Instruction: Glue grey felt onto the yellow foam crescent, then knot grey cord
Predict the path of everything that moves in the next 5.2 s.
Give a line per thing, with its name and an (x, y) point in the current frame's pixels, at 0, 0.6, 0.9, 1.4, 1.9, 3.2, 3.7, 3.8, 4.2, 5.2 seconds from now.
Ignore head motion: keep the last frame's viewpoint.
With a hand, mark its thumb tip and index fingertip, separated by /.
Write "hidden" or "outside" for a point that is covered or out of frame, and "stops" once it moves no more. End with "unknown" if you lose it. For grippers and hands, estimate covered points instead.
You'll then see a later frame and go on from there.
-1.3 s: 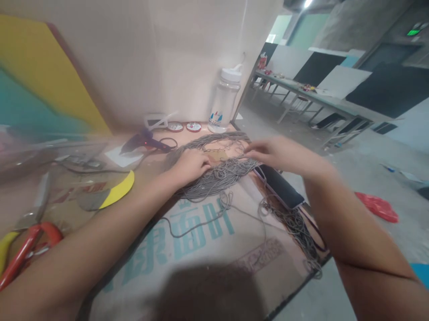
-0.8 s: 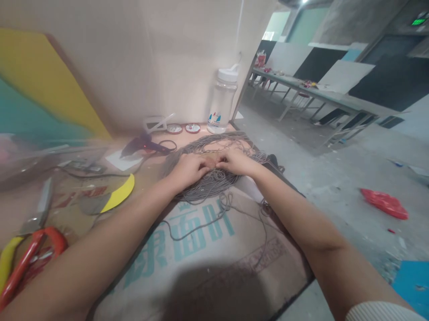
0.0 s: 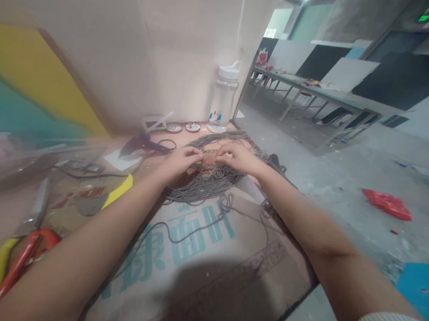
grey cord: (210, 168) (212, 166) (217, 165) (207, 169) (202, 168) (216, 167) (215, 181) (214, 186) hidden (166, 208)
left hand: (204, 157)/(202, 160) (198, 167)/(197, 171) (215, 173)/(200, 175) (200, 167)/(199, 170) unknown
right hand: (217, 158)/(219, 161) (223, 146)/(224, 150) (222, 146)/(223, 150) (211, 159)/(209, 159) (207, 161)/(203, 159) unknown

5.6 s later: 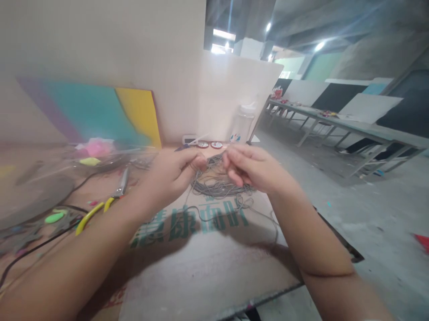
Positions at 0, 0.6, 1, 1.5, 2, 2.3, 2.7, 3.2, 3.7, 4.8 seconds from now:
grey cord: (220, 166) (217, 165) (216, 156) (217, 156) (214, 158) (215, 160) (215, 158) (214, 157) (213, 158) (215, 162)
left hand: (203, 160)/(199, 173) (191, 159)/(202, 150) (217, 172)/(211, 161) (204, 157)/(207, 158) (216, 164)/(217, 170) (214, 165)/(214, 168) (215, 171)/(210, 172) (210, 165)/(206, 166) (209, 163)/(210, 169) (213, 166)/(211, 176)
right hand: (223, 157)/(224, 175) (230, 139)/(201, 149) (232, 137)/(203, 144) (231, 136)/(206, 140) (216, 152)/(197, 152) (216, 153)/(201, 152) (228, 142)/(198, 147) (230, 138)/(199, 147) (218, 150)/(197, 149) (212, 156)/(200, 153)

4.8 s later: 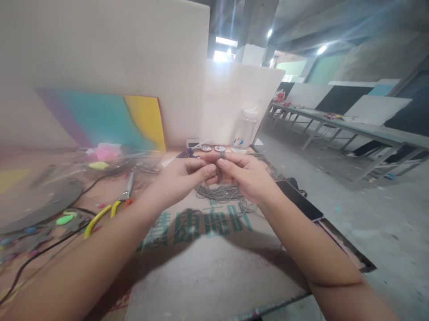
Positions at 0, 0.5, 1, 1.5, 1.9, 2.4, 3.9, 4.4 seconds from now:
grey cord: (219, 167) (220, 164) (225, 162) (224, 167) (227, 164) (227, 168) (252, 152) (243, 165)
left hand: (217, 170)/(214, 180) (212, 162)/(205, 170) (217, 185)/(205, 193) (218, 173)/(223, 171) (217, 190)/(211, 203) (202, 161)/(200, 168) (253, 154)/(256, 144) (233, 147)/(230, 154)
right hand: (216, 161)/(205, 157) (220, 160)/(206, 157) (227, 153)/(215, 151) (226, 160)/(225, 171) (229, 155)/(228, 166) (229, 161)/(232, 179) (255, 149)/(259, 161) (247, 162)/(245, 173)

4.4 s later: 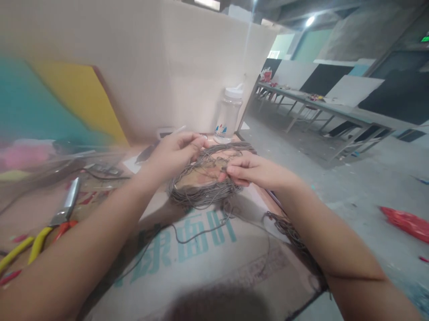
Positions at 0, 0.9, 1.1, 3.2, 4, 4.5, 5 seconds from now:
grey cord: (222, 167) (218, 150) (217, 149) (220, 153) (266, 109) (291, 42) (260, 96)
left hand: (207, 142)/(205, 150) (226, 155)/(231, 146) (221, 153)/(220, 155) (226, 139)/(229, 153) (206, 167)/(209, 164) (239, 149)/(241, 128) (226, 140)/(226, 140)
right hand: (227, 163)/(225, 177) (219, 149)/(218, 164) (216, 149)/(218, 162) (226, 155)/(222, 140) (276, 90)/(273, 102) outside/(292, 32) (278, 81)/(265, 95)

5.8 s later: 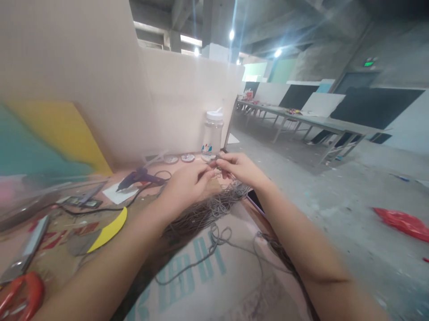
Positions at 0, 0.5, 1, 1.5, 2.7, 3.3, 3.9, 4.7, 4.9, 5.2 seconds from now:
grey cord: (216, 162) (214, 163) (216, 160) (216, 168) (204, 154) (193, 145) (192, 146) (195, 147) (195, 147) (201, 162)
left hand: (213, 170)/(212, 178) (213, 173)/(214, 180) (216, 175)/(215, 183) (223, 173)/(225, 156) (207, 156)/(202, 160) unknown
right hand: (216, 160)/(213, 167) (215, 162)/(217, 169) (217, 159)/(215, 167) (219, 171)/(225, 176) (237, 182)/(228, 178) (244, 178)/(231, 173) (237, 183)/(234, 182) (230, 180)/(223, 178) (228, 181)/(226, 184) (229, 177)/(226, 177)

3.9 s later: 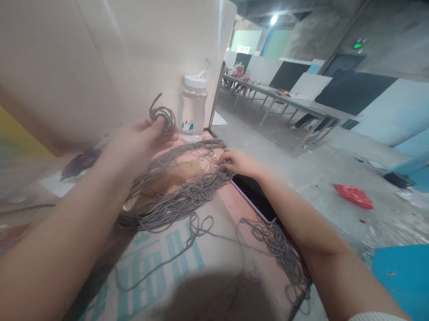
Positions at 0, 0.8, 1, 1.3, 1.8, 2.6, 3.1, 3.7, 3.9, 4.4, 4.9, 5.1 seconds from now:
grey cord: (163, 119) (165, 121) (166, 122) (177, 142) (204, 162) (207, 161) (216, 151) (217, 111) (205, 125) (203, 140) (205, 135) (216, 127)
left hand: (165, 117)/(169, 125) (168, 119)/(172, 125) (168, 119)/(171, 126) (181, 148)/(176, 154) (205, 164)/(203, 169) (206, 161)/(203, 155) (194, 169)/(196, 166) (195, 159)/(196, 154) (196, 129)/(196, 118) (203, 137)/(203, 138) (202, 140)/(204, 139) (210, 151)/(208, 158)
right hand: (221, 167)/(218, 166) (213, 164)/(205, 162) (211, 165)/(208, 168) (211, 160)/(209, 161) (208, 161)/(206, 156) (214, 161)/(206, 153) (223, 152)/(217, 143) (225, 109)/(220, 94) (213, 122)/(204, 109) (199, 135)/(196, 133) (208, 126)/(211, 133) (217, 119)/(219, 126)

